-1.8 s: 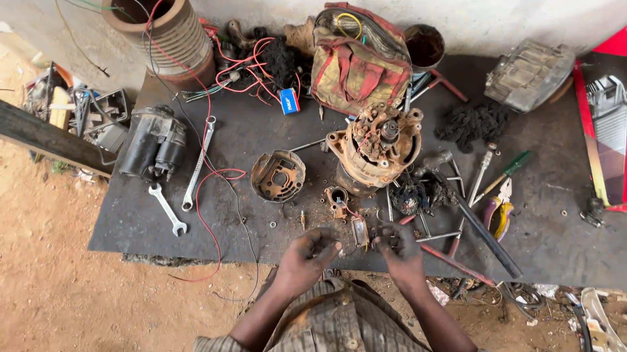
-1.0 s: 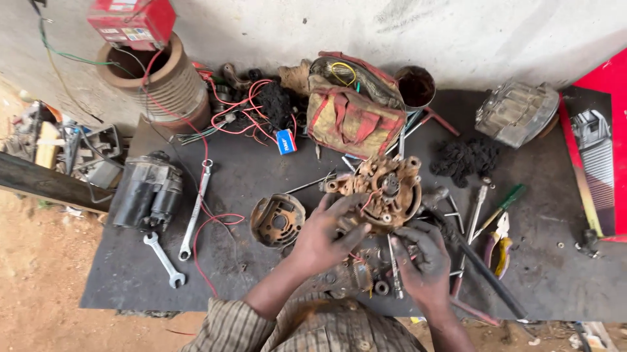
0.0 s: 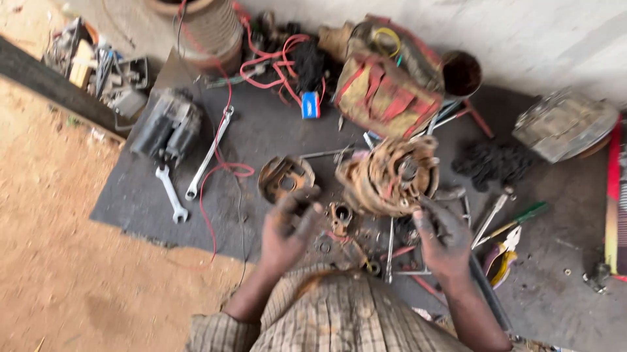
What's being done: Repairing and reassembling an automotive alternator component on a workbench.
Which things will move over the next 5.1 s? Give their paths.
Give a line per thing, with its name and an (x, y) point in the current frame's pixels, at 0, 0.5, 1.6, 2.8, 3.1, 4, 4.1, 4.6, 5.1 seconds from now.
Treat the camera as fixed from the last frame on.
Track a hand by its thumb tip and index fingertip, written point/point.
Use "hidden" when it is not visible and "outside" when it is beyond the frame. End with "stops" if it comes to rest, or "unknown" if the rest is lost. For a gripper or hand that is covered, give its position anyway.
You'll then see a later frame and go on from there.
rusty alternator body: (392, 176) (395, 189) (390, 195) stops
small rusty brush holder: (340, 217) (336, 226) (358, 257) (365, 254) (361, 251) (347, 252) (346, 253) (343, 253) (318, 254)
left hand: (318, 208)/(316, 193) (341, 251)/(336, 220) (339, 281)/(360, 243) (348, 265)/(364, 249) (341, 268)/(361, 250) (332, 256)/(336, 250) (333, 255)/(338, 249) (331, 250)/(338, 242) (309, 258)/(305, 246)
right hand: (417, 216)/(424, 203) (429, 217)/(433, 218) (348, 303)/(380, 266) (357, 286)/(368, 253) (350, 288)/(376, 253) (348, 284)/(368, 250) (346, 285)/(365, 249) (350, 285)/(364, 248) (408, 255)/(433, 233)

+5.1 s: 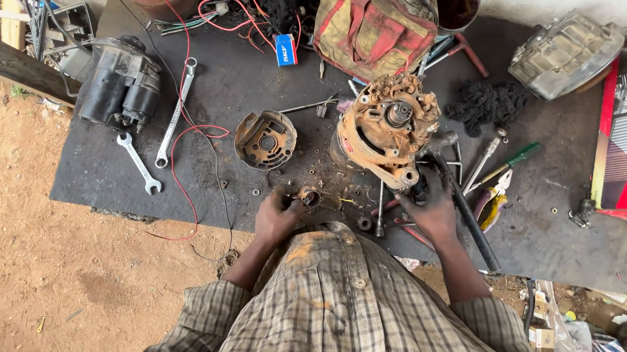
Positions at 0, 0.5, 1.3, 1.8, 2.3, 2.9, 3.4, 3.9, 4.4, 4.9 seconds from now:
small rusty brush holder: (308, 199) (315, 207) stops
round alternator end cover: (265, 140) (265, 140) (289, 129) (420, 158) (406, 115) (417, 106) (444, 110) (395, 100) (389, 113) (314, 173)
left hand: (298, 204)/(293, 193) (301, 198)/(300, 192) (280, 167)/(277, 158) (328, 230)/(356, 206) (336, 207)/(339, 195) (340, 211)/(338, 204) (340, 210)/(339, 201) (319, 144)/(325, 121) (335, 131)/(341, 109) (271, 153)/(307, 144)
right hand: (399, 192)/(425, 167) (402, 189)/(422, 169) (440, 184)/(423, 184) (524, 151)/(458, 124) (384, 168)/(425, 96) (390, 160)/(433, 87) (401, 153)/(466, 113) (390, 163)/(410, 138) (399, 156)/(445, 115) (319, 223)/(310, 209)

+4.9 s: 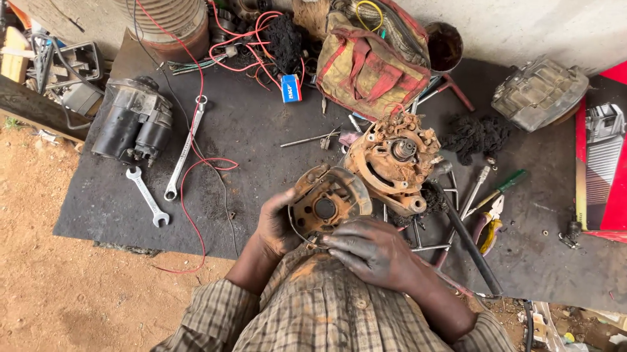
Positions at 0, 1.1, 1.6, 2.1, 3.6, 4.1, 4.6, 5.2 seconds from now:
rusty alternator body: (394, 161) (398, 162) (410, 164) (408, 159) (387, 145) (389, 145) (395, 158) (393, 152)
round alternator end cover: (329, 205) (288, 186) stops
left hand: (288, 187)/(320, 177) (381, 125)/(391, 92) (399, 115)/(392, 109) (370, 144)/(368, 139) (373, 209)/(342, 151) (377, 189)/(341, 133) (377, 201)/(356, 155) (371, 203)/(335, 149)
right hand: (335, 254)/(327, 240) (424, 192)/(433, 172) (396, 210)/(432, 172) (400, 205)/(434, 169) (429, 103)/(416, 98) (461, 254)/(464, 250) (491, 219)/(475, 226) (490, 207)/(507, 212)

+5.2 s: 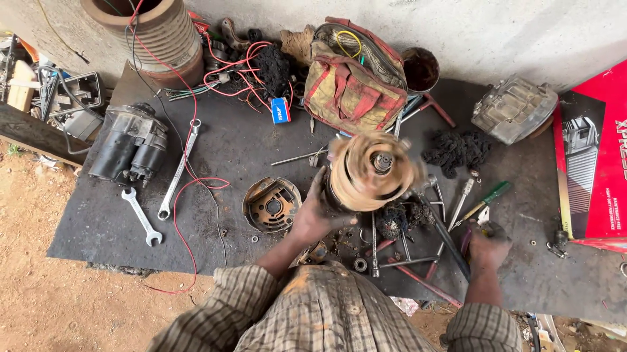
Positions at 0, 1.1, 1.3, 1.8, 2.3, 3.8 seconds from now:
green-handled screwdriver: (485, 201) (485, 201) (485, 201) (479, 200) (486, 162) (460, 242)
left hand: (355, 221)/(319, 169) (305, 184)/(326, 171) (310, 188)/(326, 173) (356, 220)/(318, 162) (381, 215)/(347, 141) (373, 187)/(359, 132)
right hand: (470, 220)/(488, 224) (465, 217)/(485, 219) (471, 211)/(486, 219) (461, 201)/(480, 205) (483, 161)/(494, 163) (445, 224)/(449, 224)

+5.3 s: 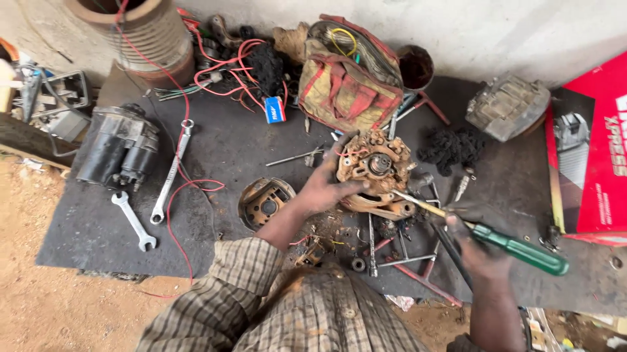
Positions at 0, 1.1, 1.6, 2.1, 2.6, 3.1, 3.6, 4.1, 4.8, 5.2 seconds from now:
green-handled screwdriver: (480, 231) (468, 222) (449, 217) (463, 213) (462, 211) (447, 205) (463, 211) (476, 220) (452, 252) (443, 250)
left hand: (365, 186)/(349, 131) (354, 199)/(351, 135) (360, 200)/(351, 137) (358, 194)/(353, 130) (352, 197)/(347, 132) (355, 194)/(348, 130) (352, 189)/(349, 125) (351, 193)/(348, 128) (357, 195)/(351, 129) (358, 191)/(348, 130)
right hand: (448, 221)/(456, 217) (445, 219)/(451, 212) (423, 208)/(428, 204) (440, 210)/(444, 203) (435, 211)/(440, 203) (417, 200)/(421, 196) (439, 209)/(444, 203) (443, 216)/(450, 214) (420, 236)/(425, 232) (420, 235)/(421, 231)

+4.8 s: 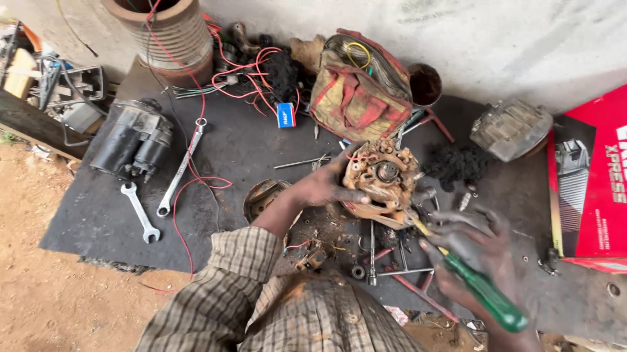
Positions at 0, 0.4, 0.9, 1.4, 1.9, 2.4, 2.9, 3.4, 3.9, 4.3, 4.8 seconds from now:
green-handled screwdriver: (456, 262) (446, 260) (450, 249) (466, 239) (455, 231) (448, 221) (435, 216) (434, 219) (461, 237) (467, 229) (448, 235)
left hand: (364, 203)/(360, 140) (365, 200)/(358, 141) (364, 198)/(359, 137) (358, 198)/(363, 137) (359, 199)/(357, 141) (360, 197)/(362, 142) (360, 190)/(356, 147) (359, 186)/(361, 141) (357, 185)/(362, 140) (356, 175)/(358, 137) (366, 175)/(358, 136)
right hand: (425, 245)/(430, 241) (424, 245)/(425, 240) (431, 252)/(433, 220) (439, 236)/(440, 228) (422, 224)/(428, 220) (417, 214)/(422, 209) (406, 210)/(410, 204) (408, 211)/(407, 205) (439, 235)/(430, 228) (440, 231)/(434, 220) (422, 231)/(417, 221)

